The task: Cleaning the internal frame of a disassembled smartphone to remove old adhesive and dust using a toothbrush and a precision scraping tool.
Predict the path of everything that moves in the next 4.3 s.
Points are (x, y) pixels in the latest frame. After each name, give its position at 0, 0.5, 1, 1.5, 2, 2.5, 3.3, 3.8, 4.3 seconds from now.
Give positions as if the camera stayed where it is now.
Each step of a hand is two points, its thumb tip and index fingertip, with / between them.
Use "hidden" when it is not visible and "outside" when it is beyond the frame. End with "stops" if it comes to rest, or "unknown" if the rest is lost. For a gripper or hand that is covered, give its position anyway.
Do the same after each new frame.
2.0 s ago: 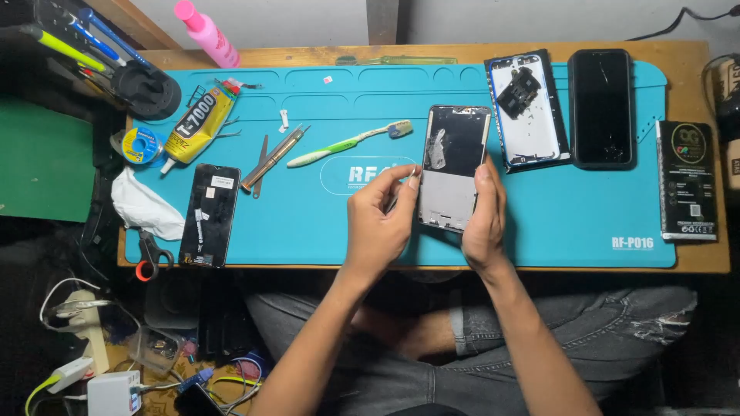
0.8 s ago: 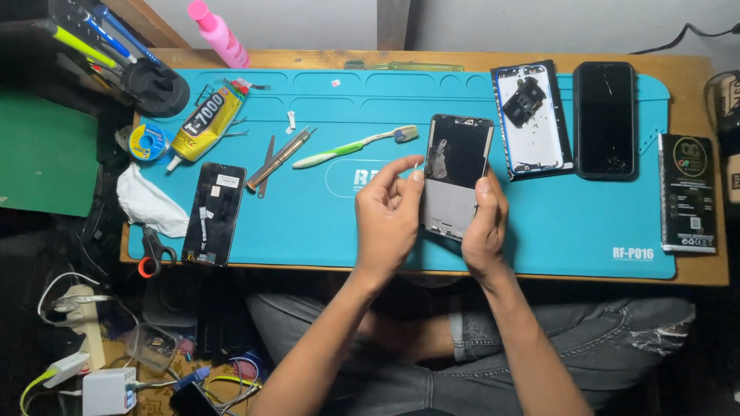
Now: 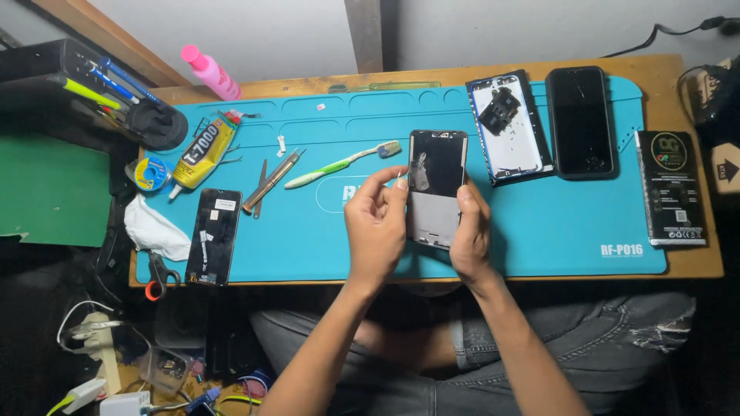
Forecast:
black and silver phone frame: (436, 188) (436, 194) (436, 192) (426, 199) (423, 201) (443, 187) (442, 186) (447, 186) (448, 182)
curved metal tweezers: (387, 196) (360, 206) (351, 214) (356, 186) (364, 195) (381, 219) (379, 220) (367, 218) (368, 228)
left hand: (402, 184)/(407, 172) (380, 194)/(381, 181) (371, 201)/(375, 189) (379, 167)/(387, 186) (381, 183)/(381, 157) (398, 218)/(396, 185) (399, 216)/(400, 201) (382, 212)/(386, 207) (383, 223)/(383, 212)
right hand: (464, 189)/(439, 164) (474, 185)/(439, 163) (471, 185)/(433, 166) (458, 194)/(420, 179) (451, 199)/(412, 191) (464, 187)/(443, 156) (462, 186)/(446, 153) (477, 189)/(446, 166) (478, 188)/(444, 169)

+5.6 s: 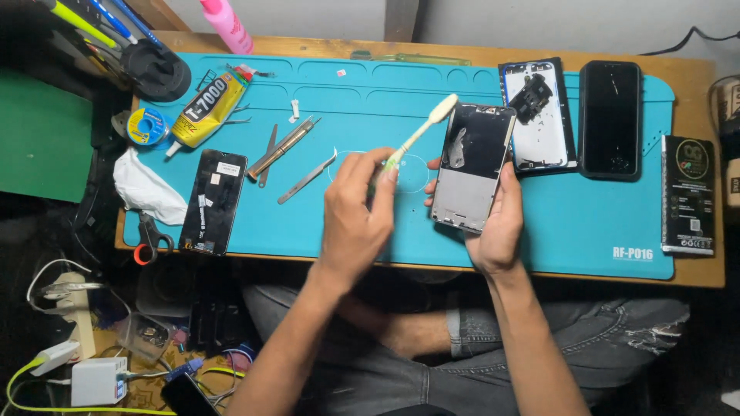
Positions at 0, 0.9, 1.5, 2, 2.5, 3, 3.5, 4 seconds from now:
black and silver phone frame: (472, 168) (496, 158) (525, 132) (512, 140) (514, 146) (516, 144) (510, 156) (479, 177)
curved metal tweezers: (309, 178) (309, 178) (309, 178) (309, 178) (309, 178) (309, 178) (309, 178) (318, 157)
green and white toothbrush: (407, 144) (433, 177) (419, 228) (408, 226) (401, 226) (411, 239) (350, 194) (295, 144)
left hand: (390, 168)/(398, 152) (416, 208)/(438, 166) (406, 250)/(421, 217) (401, 252)/(412, 215) (391, 255)/(406, 211) (400, 265)/(421, 222) (343, 214)/(343, 186) (323, 163)/(320, 155)
right hand: (513, 164)/(463, 138) (535, 162)/(502, 125) (566, 139)/(507, 105) (543, 154)/(497, 112) (544, 159)/(512, 112) (550, 156)/(512, 110) (546, 162)/(501, 121) (484, 184)/(475, 140)

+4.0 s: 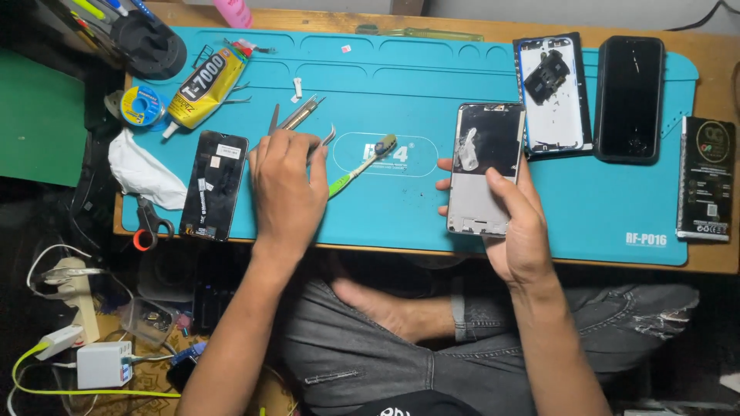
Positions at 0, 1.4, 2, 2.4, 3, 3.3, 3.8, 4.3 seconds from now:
black and silver phone frame: (486, 170) (479, 198) (516, 132) (521, 152) (521, 161) (523, 161) (513, 158) (507, 159)
curved metal tweezers: (317, 148) (409, 145) (407, 172) (411, 189) (404, 189) (404, 190) (403, 184) (404, 178)
left hand: (322, 154)/(319, 145) (431, 161)/(443, 151) (442, 160)/(442, 154) (449, 176)/(452, 166) (417, 173)/(427, 170) (422, 174)/(427, 174) (424, 171)/(427, 161) (424, 166)/(431, 152)
right hand: (491, 177)/(481, 130) (500, 181)/(455, 181) (641, 204)/(590, 145) (525, 157)/(491, 112) (509, 142)/(475, 127) (504, 141)/(487, 127) (493, 144)/(478, 129) (476, 146)/(472, 130)

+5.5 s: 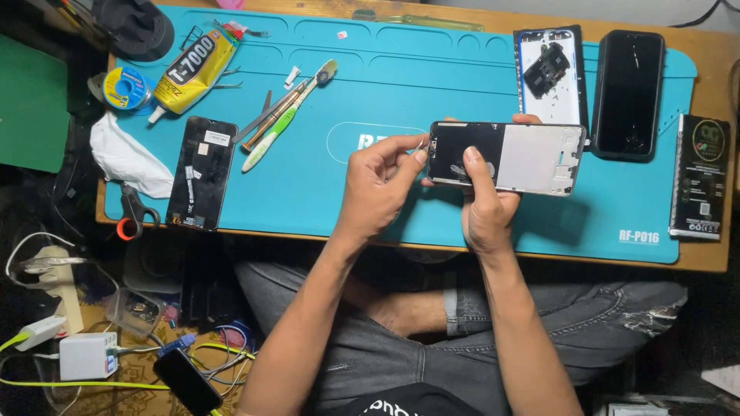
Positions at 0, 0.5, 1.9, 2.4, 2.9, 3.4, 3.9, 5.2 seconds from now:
right hand: (466, 147)/(471, 127) (467, 151)/(498, 119) (471, 138)/(475, 126) (461, 149)/(504, 115) (463, 156)/(503, 129) (464, 154)/(497, 120) (472, 152)/(505, 116) (474, 151)/(475, 133)

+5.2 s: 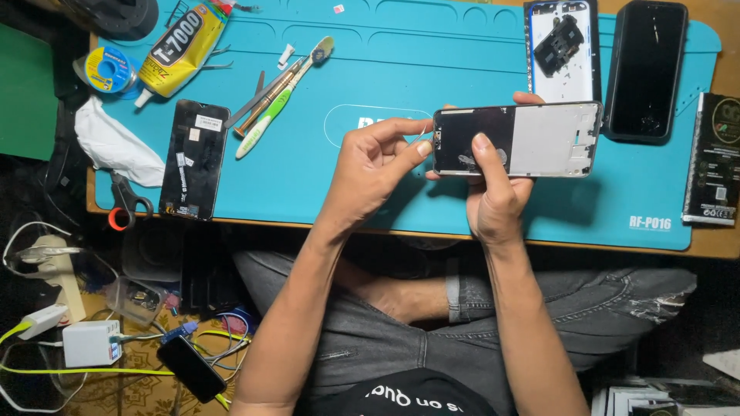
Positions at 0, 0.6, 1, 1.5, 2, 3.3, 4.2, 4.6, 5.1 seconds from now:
left hand: (436, 146)/(440, 122) (435, 142)/(439, 115) (433, 137)/(437, 118) (431, 135)/(438, 120) (428, 136)/(435, 117) (429, 130)/(433, 122) (431, 135)/(435, 112) (437, 153)/(442, 129) (427, 153)/(437, 140)
right hand: (480, 134)/(482, 114) (479, 133)/(521, 93) (475, 134)/(515, 95) (472, 134)/(509, 96) (470, 134)/(495, 97) (467, 136)/(502, 107) (476, 135)/(510, 98) (492, 122)/(519, 84) (483, 129)/(513, 82)

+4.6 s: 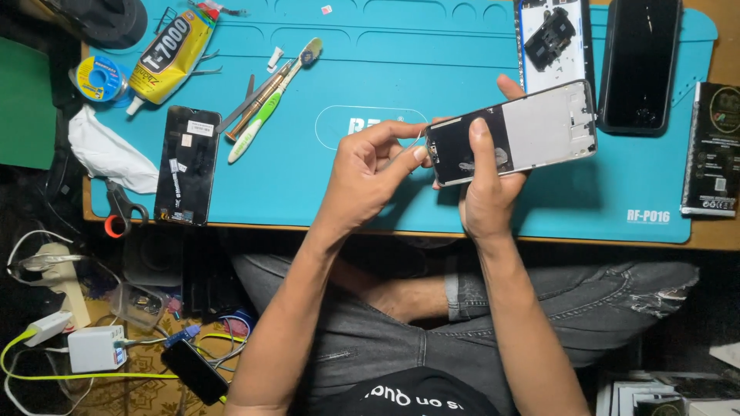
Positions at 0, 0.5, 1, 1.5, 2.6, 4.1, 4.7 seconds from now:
right hand: (484, 118)/(511, 78) (474, 126)/(504, 76) (474, 127)/(502, 77) (472, 126)/(504, 76) (476, 128)/(513, 83) (450, 131)/(493, 96) (456, 130)/(499, 99)

